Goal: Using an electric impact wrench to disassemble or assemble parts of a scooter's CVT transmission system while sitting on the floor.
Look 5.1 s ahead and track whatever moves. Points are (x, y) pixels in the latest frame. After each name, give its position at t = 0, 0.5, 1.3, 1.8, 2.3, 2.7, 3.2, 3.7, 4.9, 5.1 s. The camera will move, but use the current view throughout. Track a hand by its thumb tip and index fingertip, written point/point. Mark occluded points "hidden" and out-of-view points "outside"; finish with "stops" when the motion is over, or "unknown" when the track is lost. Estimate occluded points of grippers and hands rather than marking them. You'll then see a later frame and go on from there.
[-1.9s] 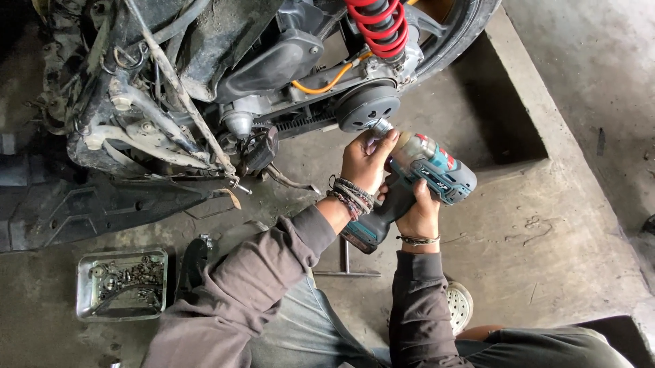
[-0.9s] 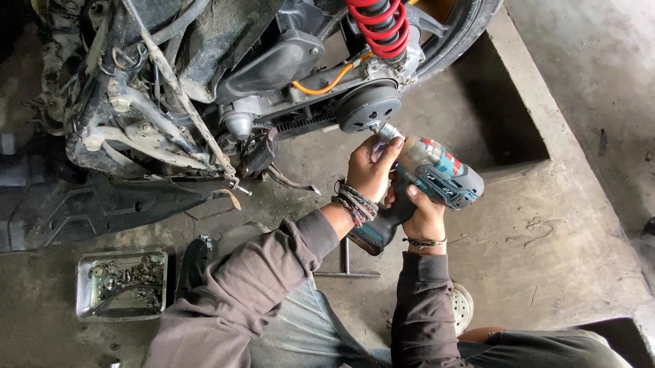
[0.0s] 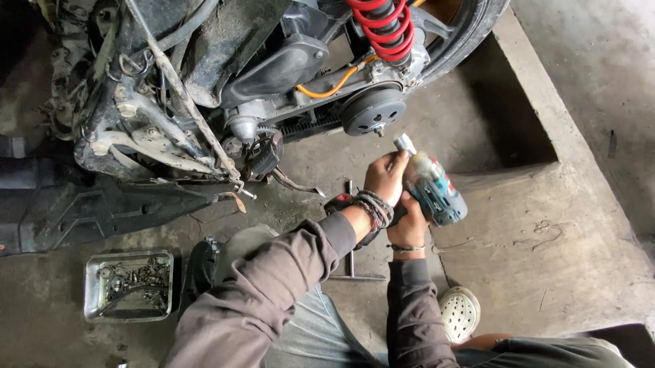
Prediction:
teal cordless impact wrench: (428, 189) (413, 195) (405, 185) (403, 181) (406, 182) (400, 182) (399, 189) stops
left hand: (407, 152)/(408, 157) (401, 148)/(396, 156) (373, 86)/(361, 111) (380, 90)/(362, 114) (382, 89)/(363, 114) (382, 89)/(364, 115) (388, 89)/(369, 117) (373, 97)/(363, 119) (380, 98)/(368, 119) (379, 97)/(367, 120)
right hand: (412, 194)/(410, 182) (389, 192)/(391, 187) (378, 185)/(374, 186) (373, 180)/(369, 187) (376, 181)/(381, 183) (374, 179)/(365, 187) (380, 186)/(388, 183) (375, 186)/(379, 172) (376, 191)/(384, 185) (376, 189)/(384, 185)

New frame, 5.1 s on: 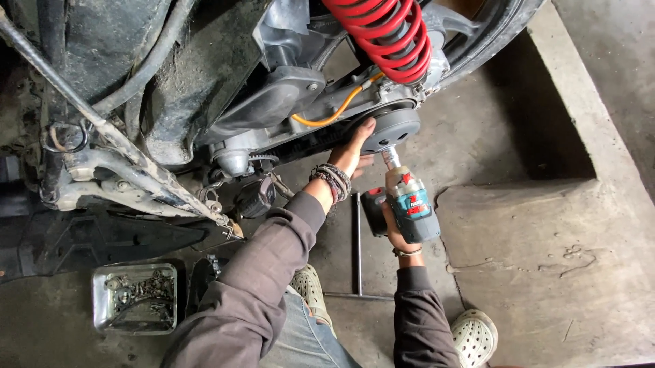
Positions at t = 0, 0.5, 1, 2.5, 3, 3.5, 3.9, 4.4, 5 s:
right hand: (380, 205)/(388, 200) (384, 204)/(384, 195) (381, 209)/(389, 203) (375, 209)/(382, 205) (380, 208)/(383, 189) (370, 205)/(366, 208) (372, 206)/(371, 205) (373, 204)/(365, 199) (373, 210)/(371, 205)

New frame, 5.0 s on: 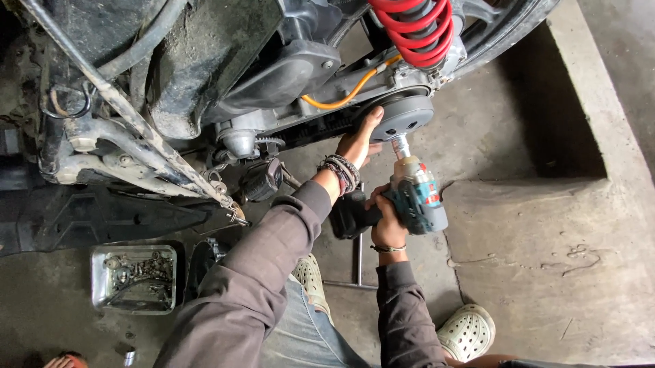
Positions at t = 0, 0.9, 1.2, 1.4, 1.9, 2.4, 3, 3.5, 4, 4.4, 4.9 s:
teal cordless impact wrench: (414, 197) (414, 194) (413, 194) (413, 194) (415, 191) (416, 194) (414, 194) (418, 193) (478, 224) (493, 229) (486, 223)
left hand: (384, 105)/(375, 124) (388, 98)/(371, 121) (386, 99)/(371, 122) (384, 101)/(371, 122) (386, 99)/(372, 120) (387, 101)/(375, 121) (390, 98)/(376, 118) (391, 100)/(377, 126) (373, 104)/(360, 138) (382, 116)/(366, 144) (431, 144)/(443, 155)
right hand: (380, 196)/(378, 191) (379, 191)/(378, 190) (378, 190)/(377, 190) (378, 191)/(376, 191) (380, 188)/(379, 188) (383, 193)/(388, 174) (376, 192)/(372, 194) (383, 195)/(388, 175) (441, 221)/(450, 188) (458, 224)/(446, 211) (454, 231)/(443, 206)

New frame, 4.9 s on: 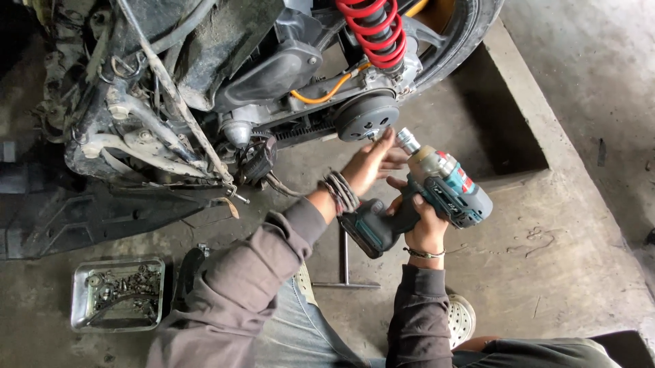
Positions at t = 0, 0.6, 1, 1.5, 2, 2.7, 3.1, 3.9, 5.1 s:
teal cordless impact wrench: (442, 188) (450, 185) (443, 183) (439, 188) (450, 173) (475, 269) (475, 296) (484, 254) hidden
left hand: (394, 124)/(406, 142) (424, 151)/(423, 150) (414, 144)/(418, 146) (406, 134)/(410, 137) (435, 110)/(442, 113) (489, 215)/(500, 215) (495, 243)/(502, 247) (426, 252)/(428, 223) unknown
right hand: (418, 197)/(408, 180) (419, 190)/(431, 179) (412, 192)/(424, 178) (403, 190)/(416, 178) (421, 166)/(436, 156) (466, 232)/(485, 236) (451, 266)/(470, 270) (456, 274)/(478, 259) unknown

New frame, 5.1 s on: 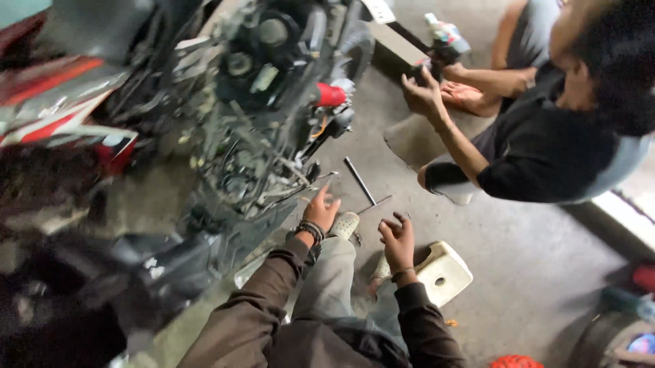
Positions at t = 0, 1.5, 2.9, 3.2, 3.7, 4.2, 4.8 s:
left hand: (339, 201)/(327, 186) (219, 335)/(206, 322) (236, 227)/(224, 207) (245, 205)/(241, 186) (252, 217)/(246, 196) stops
right hand: (382, 224)/(395, 214) (284, 275)/(297, 254) (280, 249)/(289, 241) (288, 245)/(297, 237) (287, 243)/(295, 235) (283, 248)/(290, 239) (285, 249)/(292, 241)

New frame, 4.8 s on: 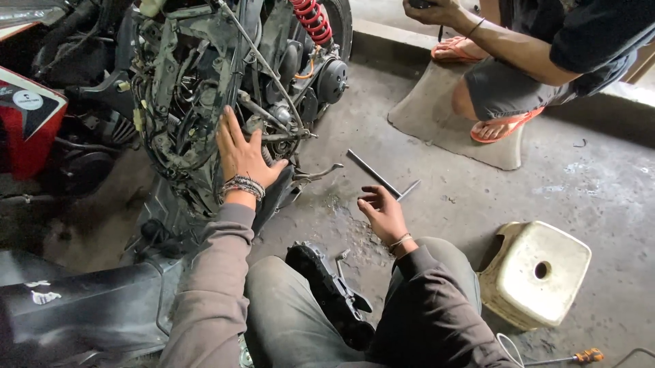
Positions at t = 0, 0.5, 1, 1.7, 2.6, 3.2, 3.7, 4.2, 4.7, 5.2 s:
left hand: (283, 162)/(258, 131) (287, 161)/(261, 129) (287, 160)/(261, 128) (285, 159)/(258, 128) (283, 161)/(255, 129) (269, 172)/(233, 130) (279, 178)/(246, 134) (281, 178)/(254, 138) (284, 180)/(259, 141) (267, 170)/(250, 150)
right hand: (359, 202)/(363, 189) (354, 203)/(359, 190) (355, 203)/(359, 189) (355, 202)/(360, 189) (354, 205)/(359, 190) (357, 200)/(369, 178) (336, 198)/(350, 176) (327, 193)/(338, 173) (320, 194)/(329, 174) (336, 189)/(345, 170)

